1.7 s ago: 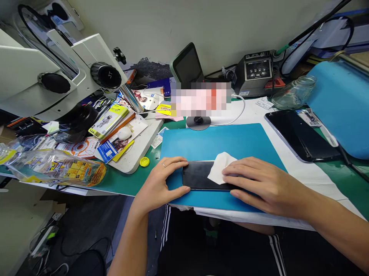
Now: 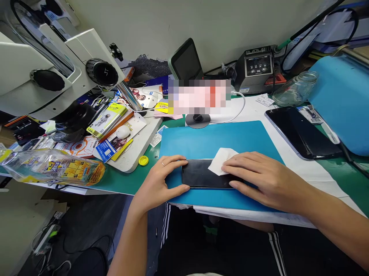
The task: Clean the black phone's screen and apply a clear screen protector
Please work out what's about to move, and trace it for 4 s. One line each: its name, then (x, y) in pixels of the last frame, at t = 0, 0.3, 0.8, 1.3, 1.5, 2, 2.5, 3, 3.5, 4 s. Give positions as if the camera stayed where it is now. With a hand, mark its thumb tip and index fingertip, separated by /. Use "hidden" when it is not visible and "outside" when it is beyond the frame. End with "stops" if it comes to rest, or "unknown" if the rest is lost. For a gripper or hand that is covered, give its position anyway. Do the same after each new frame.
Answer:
white cleaning wipe: (221, 162) (221, 161) (219, 164) (212, 166) (211, 165) (204, 164) (197, 161) (192, 165) (193, 166) (199, 167)
right hand: (231, 179)/(220, 171) (232, 181)/(221, 171) (231, 184)/(220, 175) (229, 195)/(215, 176) (228, 195)/(213, 175) (222, 193)/(206, 176) (211, 188)/(201, 174) (217, 217)/(193, 180) (219, 222)/(195, 182) (222, 217)/(202, 183)

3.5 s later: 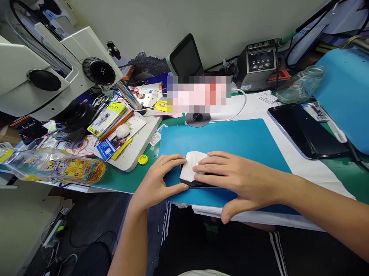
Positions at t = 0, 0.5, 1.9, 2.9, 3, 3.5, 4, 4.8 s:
white cleaning wipe: (191, 166) (198, 167) (207, 166) (211, 169) (211, 169) (215, 169) stops
right hand: (217, 222)/(193, 181) (220, 217)/(201, 183) (222, 203)/(211, 181) (221, 199)/(220, 185) (221, 198)/(221, 185) (221, 194)/(225, 185) (220, 195)/(225, 186) (220, 191)/(225, 183)

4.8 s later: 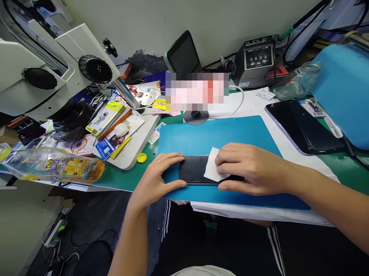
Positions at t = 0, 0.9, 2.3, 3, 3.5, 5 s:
clear screen protector: (201, 169) (201, 169) (201, 169) (202, 169) (200, 170) (211, 145)
left hand: (187, 180)/(186, 159) (187, 180)/(187, 158) (187, 179)/(186, 160) (186, 179)/(188, 160) (186, 178)/(189, 160) (183, 140)/(186, 152)
right hand: (218, 187)/(224, 180) (219, 187)/(224, 180) (216, 190)/(225, 182) (218, 184)/(226, 178) (218, 182)/(220, 176) (221, 184)/(223, 187)

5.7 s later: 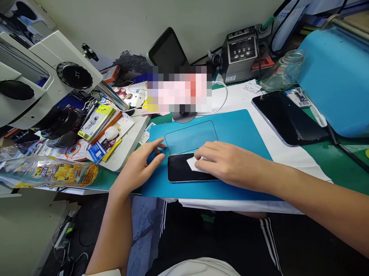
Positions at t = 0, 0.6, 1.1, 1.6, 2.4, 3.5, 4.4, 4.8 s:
white cleaning wipe: (194, 163) (196, 148) (192, 148) (189, 153) (184, 153) (195, 152) (197, 155) (196, 163)
left hand: (164, 154)/(165, 139) (163, 164)/(167, 153) (163, 163)/(168, 152) (174, 174)/(182, 160) (231, 194)/(212, 152) (258, 197)/(224, 155) (257, 196)/(222, 156) (258, 208)/(223, 161)
right hand: (203, 162)/(202, 168) (202, 158)/(200, 163) (197, 173)/(191, 166) (198, 185)/(193, 171) (205, 152)/(195, 149) (204, 151)/(196, 146) (202, 152)/(194, 149) (202, 154)/(195, 150)

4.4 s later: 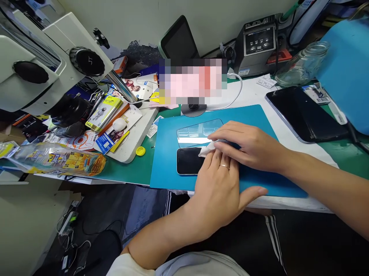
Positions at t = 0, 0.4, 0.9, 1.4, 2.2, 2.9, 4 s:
white cleaning wipe: (207, 150) (206, 157) (201, 155) (191, 150) (183, 153) (173, 147) (176, 151)
left hand: (271, 192)/(233, 151) (272, 204)/(235, 156) (264, 205)/(232, 158) (246, 189)/(220, 151) (221, 187)/(203, 154) (206, 172)/(192, 145) (208, 179)/(196, 151)

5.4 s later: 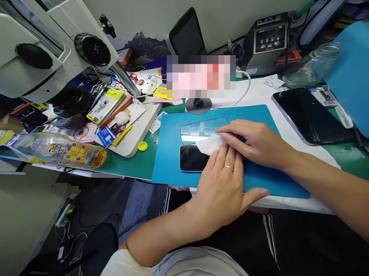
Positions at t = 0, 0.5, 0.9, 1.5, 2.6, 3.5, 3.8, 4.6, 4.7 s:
white cleaning wipe: (209, 144) (210, 143) (181, 148) (175, 148) (182, 147) (182, 151) (181, 159) (186, 148) (185, 155)
left hand: (272, 193)/(239, 149) (273, 190)/(239, 146) (216, 180)/(202, 151) (210, 178)/(194, 148) (228, 189)/(202, 149) (221, 182)/(202, 152) (216, 188)/(202, 160) (222, 172)/(207, 149) (220, 183)/(207, 156)
right hand: (223, 135)/(212, 135) (224, 134)/(213, 134) (223, 136)/(213, 135) (222, 135)/(213, 136) (219, 138)/(215, 142) stops

